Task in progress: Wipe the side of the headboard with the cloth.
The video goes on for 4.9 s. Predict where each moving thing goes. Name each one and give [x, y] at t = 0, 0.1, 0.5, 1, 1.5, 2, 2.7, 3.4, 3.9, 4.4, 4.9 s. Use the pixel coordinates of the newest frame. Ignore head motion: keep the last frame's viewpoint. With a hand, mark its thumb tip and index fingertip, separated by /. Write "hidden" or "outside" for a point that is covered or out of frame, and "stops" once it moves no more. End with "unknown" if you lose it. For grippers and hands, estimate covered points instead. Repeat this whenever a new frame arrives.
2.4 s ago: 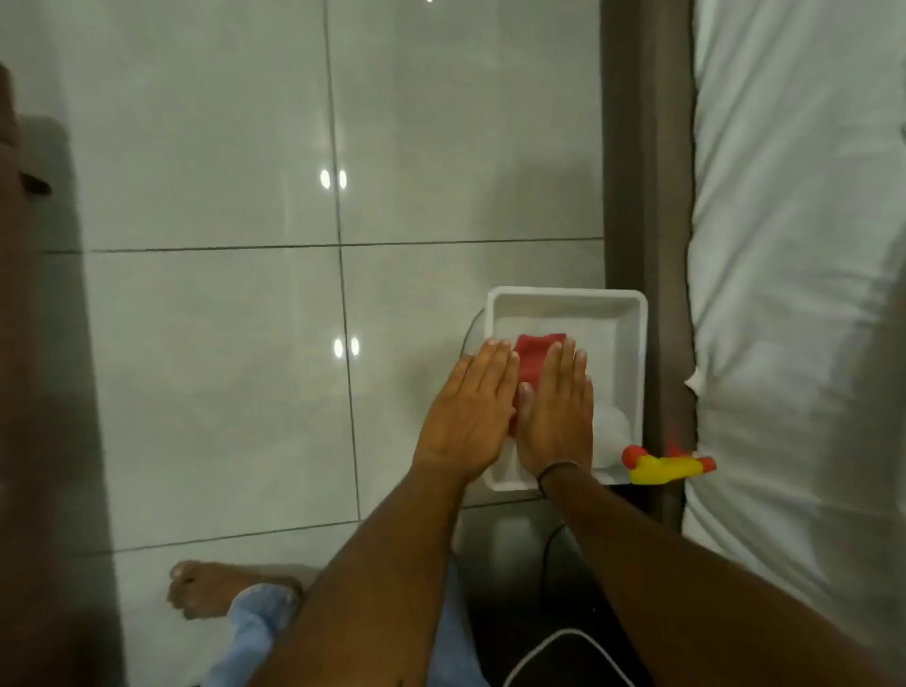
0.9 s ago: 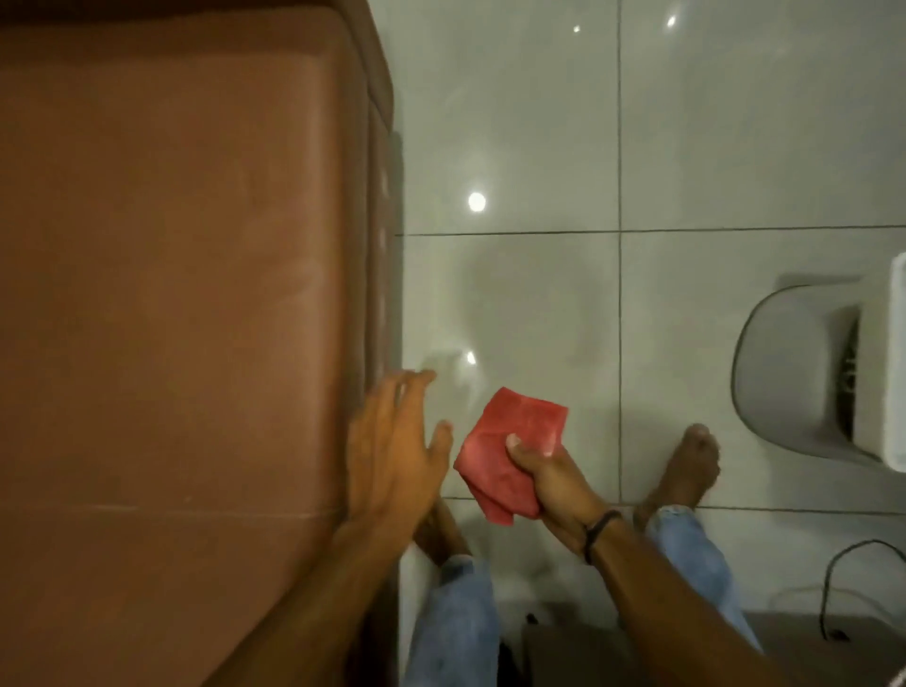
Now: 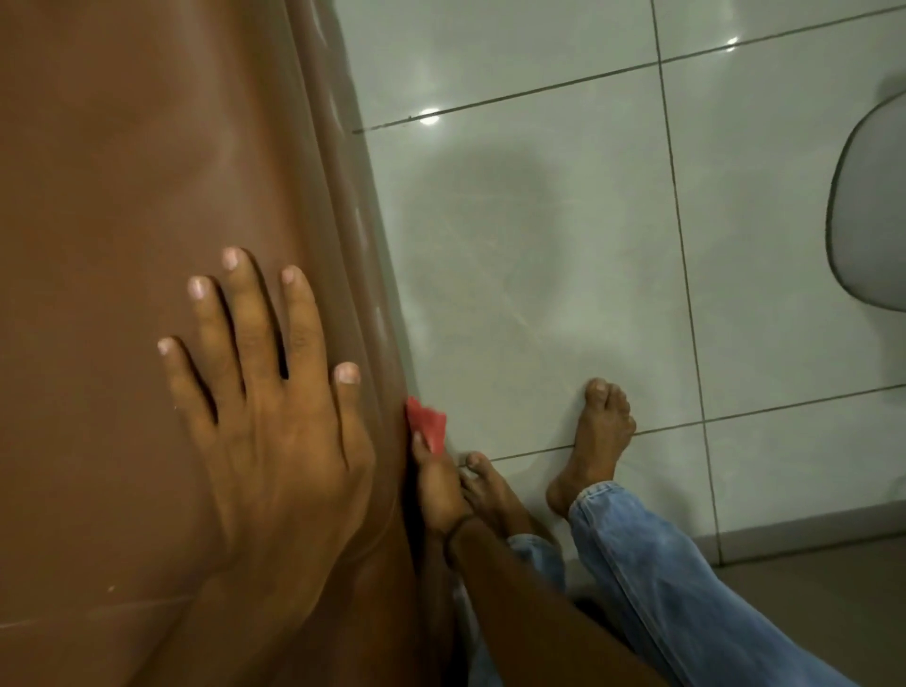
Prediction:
red cloth: [426, 426] [403, 367] [418, 410] [412, 356] [394, 272] [366, 181] [323, 50] hidden hidden hidden outside
left hand: [338, 366]/[276, 274] [340, 361]/[276, 269] [336, 366]/[273, 275] [337, 358]/[271, 272] [288, 178]/[215, 62] [269, 107]/outside outside unknown
right hand: [590, 405]/[603, 386] [586, 404]/[599, 382] [595, 402]/[613, 386] [397, 350]/[385, 325] [380, 267]/[374, 240] [344, 162]/[350, 166] [310, 49]/[318, 56] unknown

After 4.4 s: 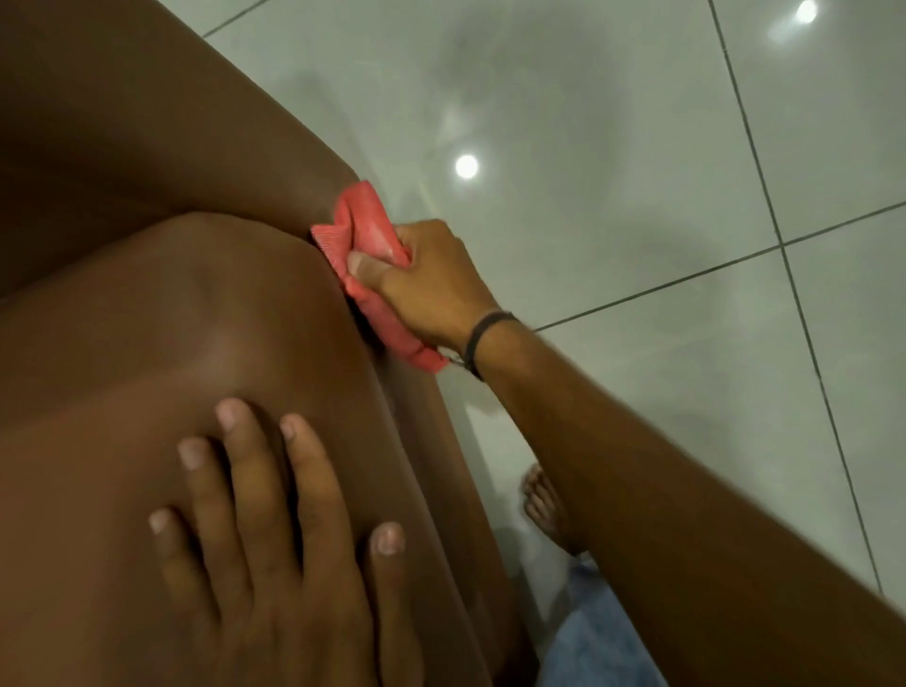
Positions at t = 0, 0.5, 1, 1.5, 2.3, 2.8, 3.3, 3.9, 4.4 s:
red cloth: hidden [377, 290] [402, 356] [390, 294] [475, 537] outside outside outside outside

